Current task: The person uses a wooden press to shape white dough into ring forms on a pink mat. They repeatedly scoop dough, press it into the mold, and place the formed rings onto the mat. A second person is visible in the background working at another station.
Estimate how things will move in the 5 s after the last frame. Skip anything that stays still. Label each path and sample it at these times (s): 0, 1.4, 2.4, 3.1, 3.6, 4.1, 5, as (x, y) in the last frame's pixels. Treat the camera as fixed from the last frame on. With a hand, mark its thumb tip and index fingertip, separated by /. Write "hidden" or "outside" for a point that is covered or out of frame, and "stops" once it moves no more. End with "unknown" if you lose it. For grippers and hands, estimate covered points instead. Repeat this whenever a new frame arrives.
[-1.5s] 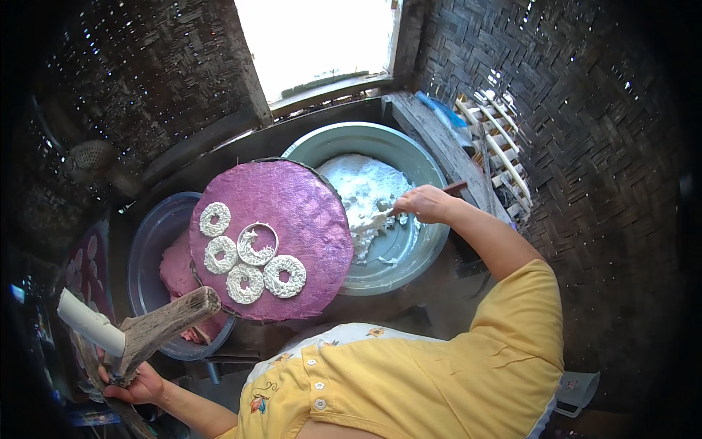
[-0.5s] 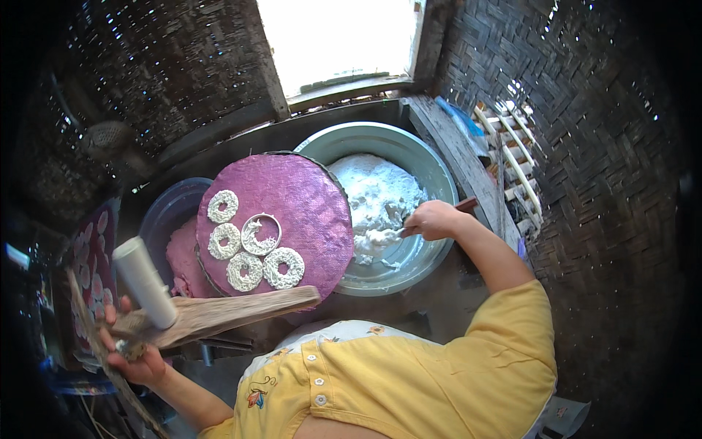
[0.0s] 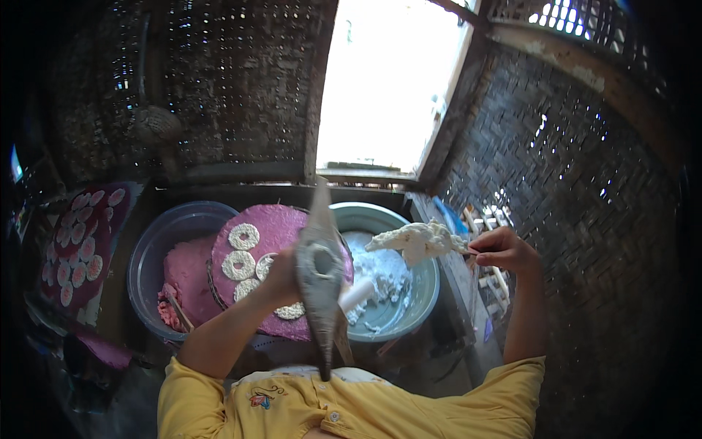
wooden press plunger with white piston: (346, 313) (355, 329) (351, 337) (349, 312) (358, 302) (348, 305) (319, 276)
wooden press barrel with handles: (320, 269) (365, 269) (364, 269) (334, 255) (337, 252) (338, 238) (235, 231)
wooden-handled dough knife: (455, 248) (443, 258) (452, 250) (431, 256) (401, 281) (389, 290) hidden
left hand: (329, 273)/(326, 262) (368, 281)/(361, 268) (364, 283)/(360, 266) (339, 255)/(345, 251) (323, 235)/(339, 232) (346, 257)/(344, 248) (266, 240)/(261, 234)
right hand: (476, 262)/(467, 251) (399, 268)/(401, 264) (445, 259)/(457, 255) (435, 260)/(443, 255) (407, 295)/(415, 292) (388, 291)/(399, 284) (404, 281)/(359, 271)

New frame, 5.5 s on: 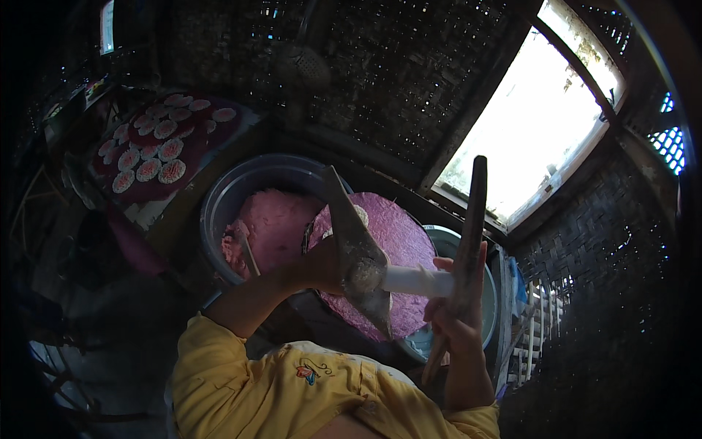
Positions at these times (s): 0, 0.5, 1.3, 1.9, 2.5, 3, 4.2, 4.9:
wooden press plunger with white piston: (461, 283) (404, 262) (446, 224) (410, 229) (409, 246) (404, 207) (248, 222) (421, 212)
wooden press barrel with handles: (360, 267) (374, 275) (406, 250) (388, 239) (387, 255) (378, 208) (280, 238) (384, 210)
thin ring mold: (372, 263) (372, 263) (372, 263) (372, 263) (372, 263) (372, 263) (380, 243) (377, 227)
left hand: (360, 301)/(383, 255) (381, 294)/(387, 269) (399, 146)/(432, 144) (349, 155)/(371, 163) (354, 170)/(370, 184) (384, 230)/(390, 197) (295, 225)/(292, 203) (369, 168)/(392, 152)
right hand: (441, 311)/(468, 251) (377, 318)/(409, 271) (486, 270)/(426, 278) (433, 265)/(416, 269) (431, 284)/(415, 285) (416, 243)/(399, 229) (399, 239)/(403, 243) (444, 237)/(392, 247)

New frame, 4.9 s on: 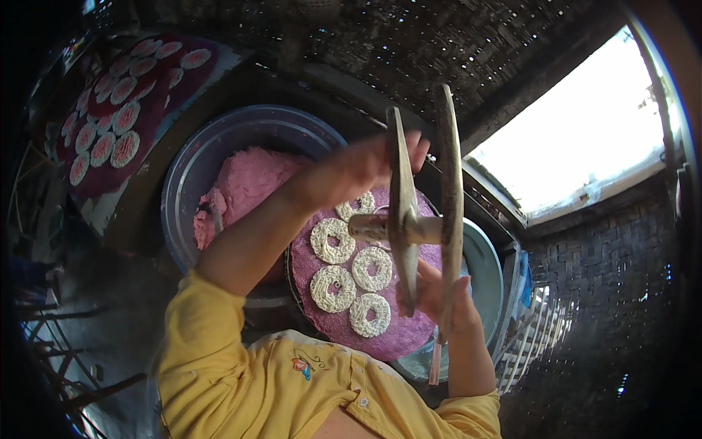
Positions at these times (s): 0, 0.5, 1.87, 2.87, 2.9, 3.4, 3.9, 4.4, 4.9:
wooden press plunger with white piston: (450, 225) (453, 214) (416, 199) (150, 242) (149, 242) (126, 272) (131, 282) (131, 270) (142, 263)
wooden press barrel with handles: (400, 225) (427, 227) (389, 190) (190, 279) (188, 279) (159, 283) (165, 291) (165, 279) (180, 280)
thin ring mold: (378, 223) (378, 223) (378, 223) (378, 223) (379, 224) (409, 273) (396, 277) (347, 282) (347, 282)
left hand: (389, 170)/(426, 135) (388, 108)/(413, 133) (362, 76)/(379, 106) (202, 230)/(205, 205) (193, 233)/(198, 210) (155, 268)/(167, 255) (159, 284)/(173, 269) (155, 264)/(169, 255) (184, 251)/(189, 238)
right hand: (475, 277)/(402, 259) (478, 242)/(445, 257) (430, 239)/(424, 244) (402, 229)/(407, 230) (402, 228)/(407, 229) (435, 286)/(437, 287) (425, 294)/(430, 297) (434, 297)/(429, 295) (383, 338)/(382, 337)

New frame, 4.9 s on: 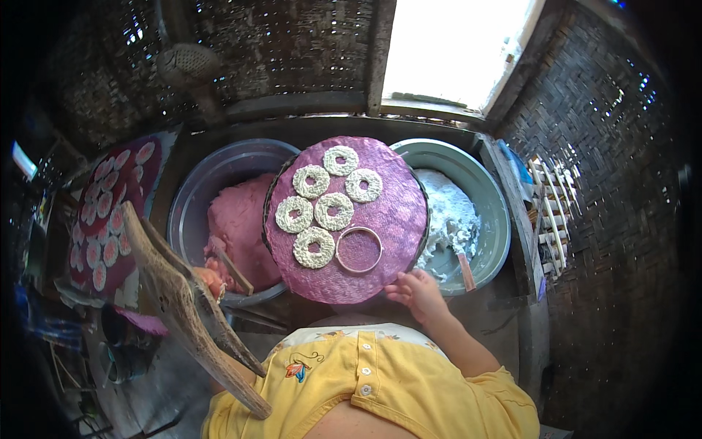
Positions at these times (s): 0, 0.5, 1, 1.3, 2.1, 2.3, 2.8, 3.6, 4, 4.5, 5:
wooden press plunger with white piston: (173, 307) (185, 315) (195, 321) (237, 268) (355, 230) (347, 238) (339, 225) (369, 221) (372, 219) (389, 210) (437, 114)
wooden press barrel with handles: (208, 307) (221, 316) (230, 322) (255, 308) (351, 254) (341, 263) (314, 235) (353, 238) (352, 237) (366, 230) (410, 178)
thin ring mold: (359, 249) (359, 249) (347, 265) (333, 269) stops
round pink mat: (346, 219) (332, 226) stops
left hand: (200, 281)/(202, 272) (218, 277)/(216, 266) (230, 276)/(223, 261) (255, 259)/(223, 242) (253, 187)/(281, 171) (248, 198)/(272, 181) (233, 184)/(263, 169) (327, 205)/(344, 223) (328, 228)/(339, 245) (345, 267)/(329, 226) (396, 181)/(388, 167)
right hand: (399, 273)/(399, 274) (372, 286)/(372, 277) (356, 292)/(346, 287) (343, 305)/(331, 277) (403, 237)/(405, 271) (395, 246)/(401, 277) (383, 233)/(392, 251) (409, 273)/(402, 263) (401, 271)/(396, 264) (416, 270)/(409, 264) (425, 136)/(440, 94)

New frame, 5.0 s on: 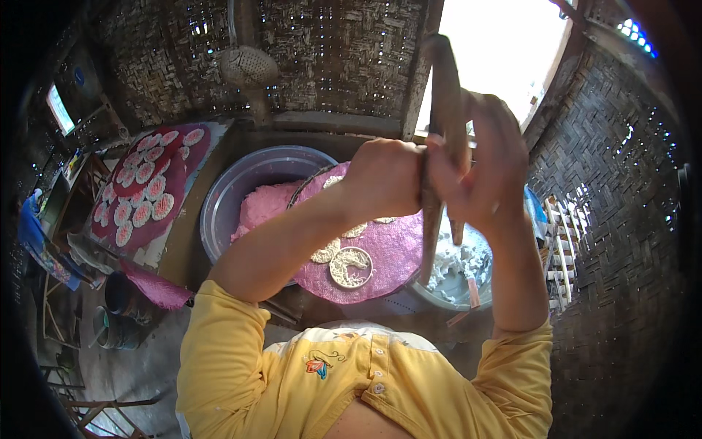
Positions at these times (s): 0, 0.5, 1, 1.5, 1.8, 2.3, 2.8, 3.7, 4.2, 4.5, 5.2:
wooden press plunger with white piston: (450, 126) (538, 243) (378, 168) (233, 219) (216, 221) (234, 233) (298, 240) (434, 264) (433, 270) (432, 286) (434, 269)
wooden press barrel with handles: (430, 187) (357, 217) (254, 192) (146, 241) (145, 242) (154, 252) (193, 242) (455, 243) (451, 234) (455, 241) (429, 215)
wooden-handled dough knife: (472, 288) (472, 288) (472, 288) (497, 275) (511, 243) (498, 261) (490, 286) (543, 218) (566, 206) (544, 224) (532, 226)
left hand: (418, 187)/(412, 175) (371, 234)/(374, 209) (262, 183)/(276, 175) (145, 244)/(160, 218) (137, 256)/(150, 228) (143, 262)/(160, 232) (197, 244)/(207, 231) (461, 259)/(461, 222) (451, 240)/(452, 219) (453, 247)/(455, 225) (431, 186)/(444, 197)
right hand: (441, 143)/(452, 111) (575, 207)/(596, 176) (451, 227)/(452, 216) (502, 283)/(502, 283) (511, 249)/(508, 248) (495, 269)/(491, 269) (489, 291)/(489, 289) (514, 233)/(522, 225) (552, 212)/(560, 208) (521, 237)/(527, 230) (523, 236)/(532, 222)

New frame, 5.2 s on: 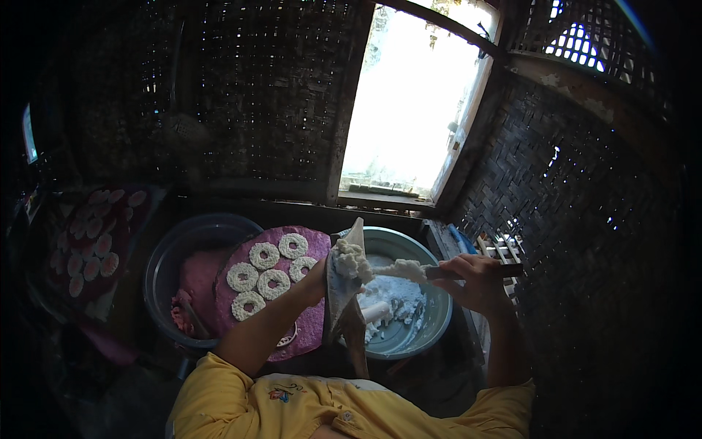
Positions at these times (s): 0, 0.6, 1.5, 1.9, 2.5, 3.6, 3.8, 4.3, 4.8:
wooden press plunger with white piston: (355, 324) (354, 340) (372, 316) (359, 324) (344, 310) (289, 296) (294, 300) (305, 292) (322, 278)
wooden press barrel with handles: (344, 274) (371, 295) (356, 269) (353, 261) (314, 257) (270, 311) (283, 314) (269, 335) (297, 309)
wooden-handled dough knife: (439, 272) (438, 270) (425, 284) (399, 309) (433, 301) hidden hidden hidden hidden
left hand: (343, 247)/(358, 256) (375, 305)/(372, 289) (344, 250)/(362, 254) (354, 266)/(359, 260) (309, 245)/(329, 239) (283, 333)/(280, 297) (288, 330)/(285, 310) (194, 287)/(239, 182) (241, 224)/(251, 200)
right hand: (437, 282)/(445, 267) (408, 288)/(420, 282) (425, 298)/(435, 289) (400, 317)/(408, 309) (437, 308)/(443, 306) (300, 362)/(286, 314) (296, 359)/(288, 313) (386, 335)/(327, 337) (379, 295)/(343, 312)

